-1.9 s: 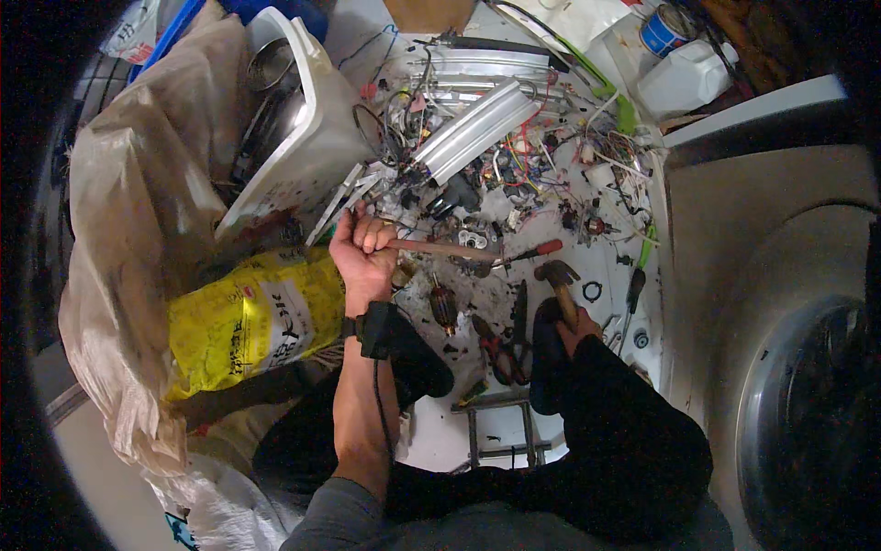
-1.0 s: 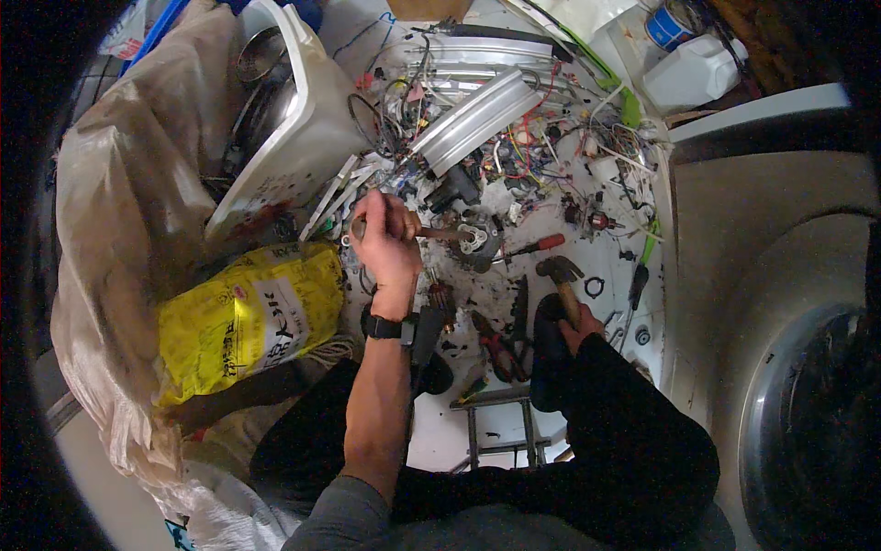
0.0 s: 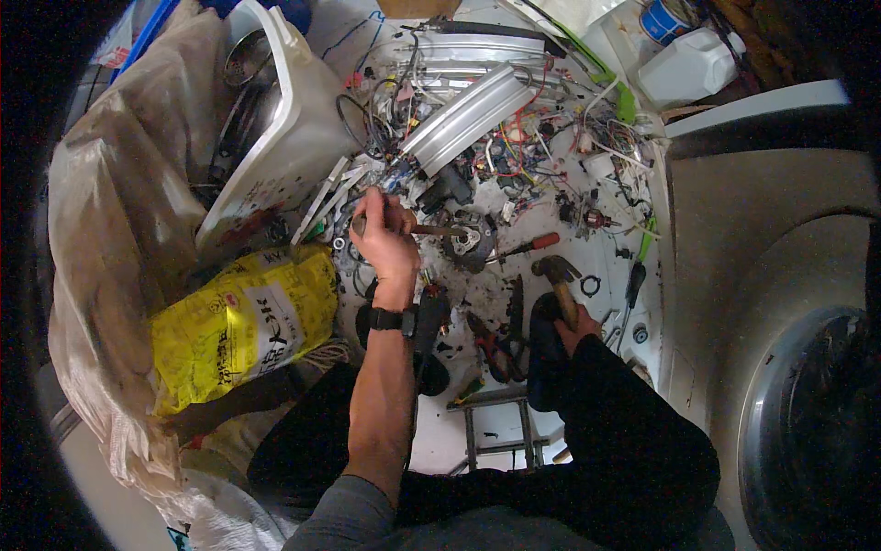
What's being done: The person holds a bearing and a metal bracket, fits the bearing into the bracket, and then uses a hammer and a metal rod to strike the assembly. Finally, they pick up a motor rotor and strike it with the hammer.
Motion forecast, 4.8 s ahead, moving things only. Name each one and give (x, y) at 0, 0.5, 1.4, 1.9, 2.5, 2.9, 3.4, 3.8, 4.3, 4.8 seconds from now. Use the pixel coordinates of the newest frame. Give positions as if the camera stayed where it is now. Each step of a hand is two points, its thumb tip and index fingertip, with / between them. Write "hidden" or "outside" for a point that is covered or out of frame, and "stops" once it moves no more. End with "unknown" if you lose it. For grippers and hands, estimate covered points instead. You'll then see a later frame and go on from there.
rusty metal rod (chisel): (418, 229) (422, 231) (429, 255) (449, 234) (452, 237) (418, 243) (387, 257) (412, 284) (436, 310) (454, 330)
claw hammer with wooden handle: (564, 292) (565, 291) (529, 222) (503, 292) (595, 337) (541, 278) (580, 283) (568, 284) (563, 279) (549, 276)
left hand: (369, 188)/(382, 201) (377, 194)/(394, 212) (447, 226)/(453, 240) (473, 221)/(470, 213) (482, 215)/(478, 215) (455, 213)/(457, 227) (411, 227)/(416, 250) (494, 318)/(490, 308) (483, 287)/(471, 268) (459, 241)/(445, 221)
right hand: (556, 324)/(575, 307) (556, 323)/(573, 305) (533, 293)/(541, 254) (508, 357)/(527, 319) (503, 433)/(546, 391) (537, 347)/(566, 330) (582, 329)/(599, 318) (585, 323)/(592, 307) (576, 321)/(585, 300) (564, 311)/(575, 299)

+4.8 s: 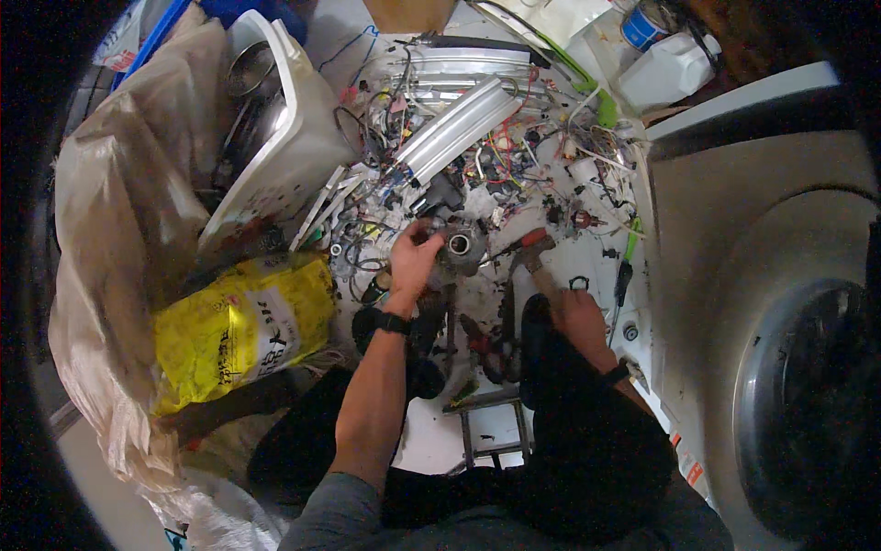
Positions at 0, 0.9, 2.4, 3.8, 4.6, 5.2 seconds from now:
steel ball bearing: hidden hidden hidden hidden (477, 247) (483, 228)
left hand: (456, 244)/(442, 226) (465, 244)/(449, 235) (447, 245)/(443, 233) (459, 247)/(464, 242) (463, 235)/(462, 230) (456, 213)/(466, 210)
right hand: (558, 311)/(568, 299) (519, 293)/(520, 288) (485, 245)/(496, 236) (480, 261)/(483, 235) (488, 259)/(492, 247) (502, 224)/(504, 214)

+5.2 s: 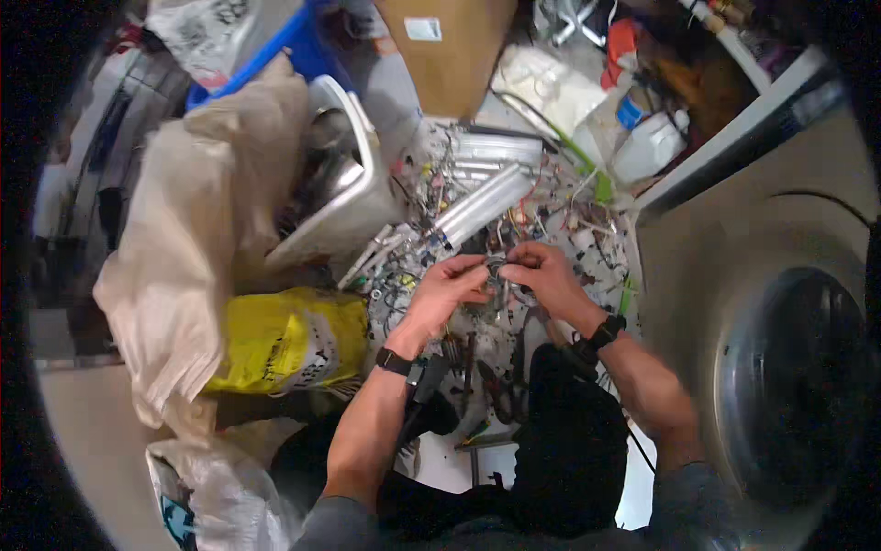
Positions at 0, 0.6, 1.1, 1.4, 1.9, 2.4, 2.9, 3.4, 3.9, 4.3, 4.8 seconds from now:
steel ball bearing: (494, 273) (365, 343) (311, 283) (292, 299) (298, 302) (332, 323) (371, 355) (360, 396) (355, 398) (368, 409) (373, 407)
three-lobed metal bracket: hidden (372, 366) (328, 307) (333, 320) (341, 340) (350, 360) hidden hidden hidden hidden hidden
thin silver ring washer: hidden (344, 388) (446, 332) (455, 320) hidden hidden hidden hidden hidden hidden hidden
left hand: (474, 261)/(481, 260) (323, 346)/(356, 295) (288, 302)/(293, 253) (268, 312)/(279, 277) (282, 303)/(298, 293) (310, 325)/(328, 313) (348, 353)/(353, 315) (366, 431)/(325, 345) (361, 420)/(296, 372) (378, 434)/(332, 360) (376, 429)/(358, 351)
right hand: (508, 268)/(509, 262) (382, 355)/(391, 335) (442, 307)/(445, 299) (468, 315)/(474, 304) (390, 235)/(399, 230) (356, 331)/(359, 313) (382, 368)/(379, 330) (404, 407)/(363, 396) (388, 418)/(374, 361) (391, 431)/(383, 389) (407, 434)/(383, 403)

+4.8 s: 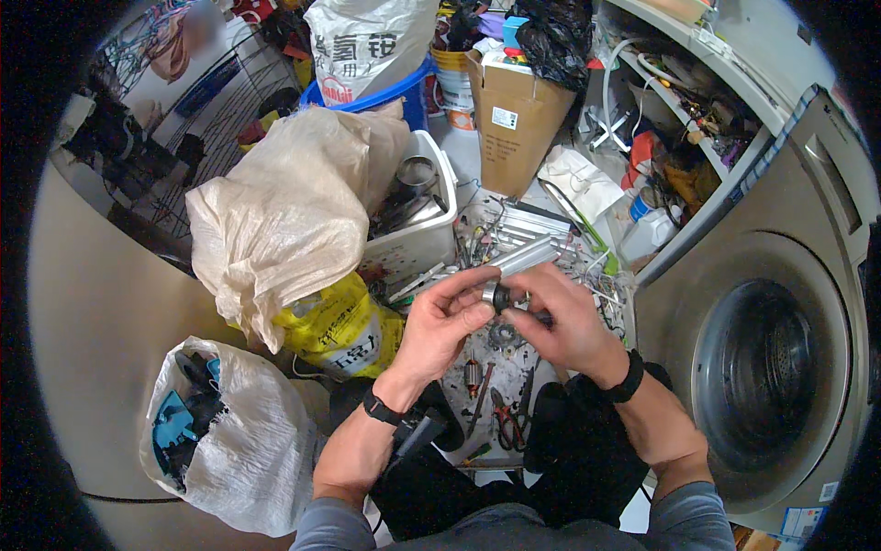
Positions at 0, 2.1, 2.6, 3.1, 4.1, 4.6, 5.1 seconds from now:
steel ball bearing: (497, 296) (500, 301) (493, 301) (494, 300) (541, 246) (620, 366) (618, 445)
three-lobed metal bracket: hidden hidden hidden hidden (520, 306) (497, 280) (512, 297)
left hand: (493, 313)/(493, 269) (490, 317)/(485, 279) (480, 310)/(481, 281) (483, 308)/(483, 287) (507, 313)/(507, 295) (488, 286)/(493, 269) (502, 294)/(507, 284)
right hand: (512, 317)/(512, 284) (503, 311)/(497, 298) (500, 307)/(491, 301) (500, 306)/(494, 298) (552, 243)/(535, 249) (631, 373)/(623, 377) (615, 441)/(618, 445)

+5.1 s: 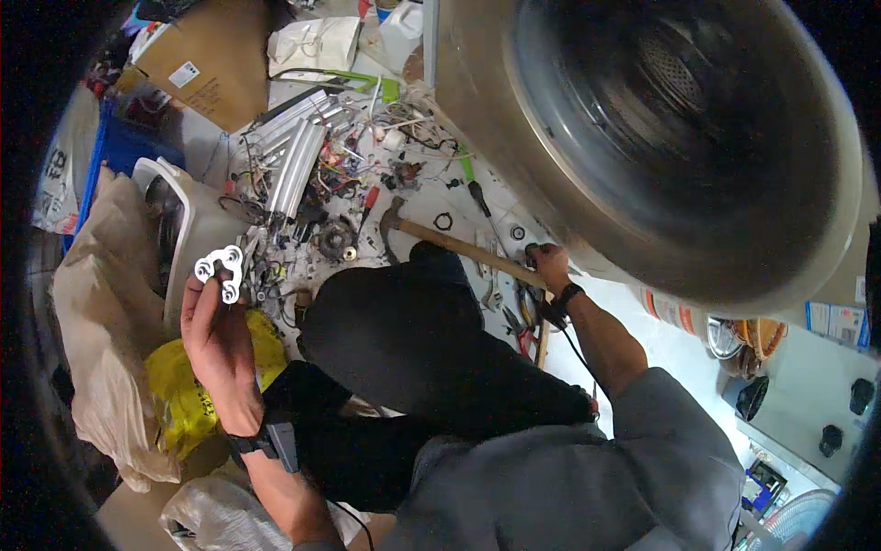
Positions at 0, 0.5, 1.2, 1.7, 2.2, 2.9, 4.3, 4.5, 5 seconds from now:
steel ball bearing: (533, 253) (527, 247) (523, 237) hidden hidden hidden hidden hidden hidden
three-lobed metal bracket: (222, 271) (232, 274) (222, 274) (170, 324) (158, 307) (166, 330) (181, 326) (175, 319) (181, 313)
left hand: (207, 284)/(207, 267) (219, 282)/(217, 267) (210, 287)/(203, 268) (189, 322)/(163, 315) (159, 354)/(139, 329) (167, 351)/(154, 324) (186, 332)/(174, 308) (178, 336)/(162, 306) (180, 342)/(167, 311)
right hand: (525, 253)/(533, 253) (523, 240)/(532, 246) (471, 274)/(474, 262) (140, 296)/(169, 275) (158, 304)/(151, 270) (161, 317)/(151, 296) (196, 346)/(163, 319) (188, 332)/(163, 300) (181, 311)/(172, 283)

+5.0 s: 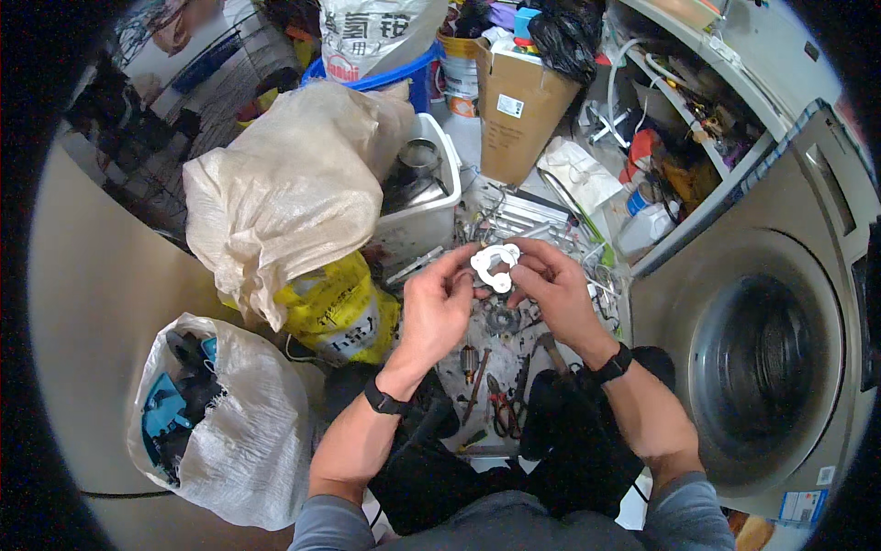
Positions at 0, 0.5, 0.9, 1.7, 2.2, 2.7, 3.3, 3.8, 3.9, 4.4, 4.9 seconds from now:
three-lobed metal bracket: (496, 266) (425, 260) hidden hidden hidden (445, 276) (468, 256) (469, 258) (470, 258) (474, 263) (486, 266)
left hand: (467, 276)/(479, 251) (447, 248)/(446, 234) (425, 263)/(422, 256) (440, 277)/(437, 265) (446, 277)/(443, 265) (467, 285)/(462, 239) (472, 293)/(451, 235) (475, 294)/(454, 236) (474, 295)/(456, 236) (477, 300)/(454, 240) (476, 298)/(462, 248)
right hand: (513, 269)/(506, 245) (535, 305)/(541, 295) (521, 326)/(528, 322) (513, 337)/(518, 314) (506, 333)/(513, 310) (494, 252)/(473, 250) (499, 258)/(473, 267) (499, 263)/(478, 276) (499, 265)/(477, 276) (498, 276)/(475, 270) (503, 258)/(481, 266)

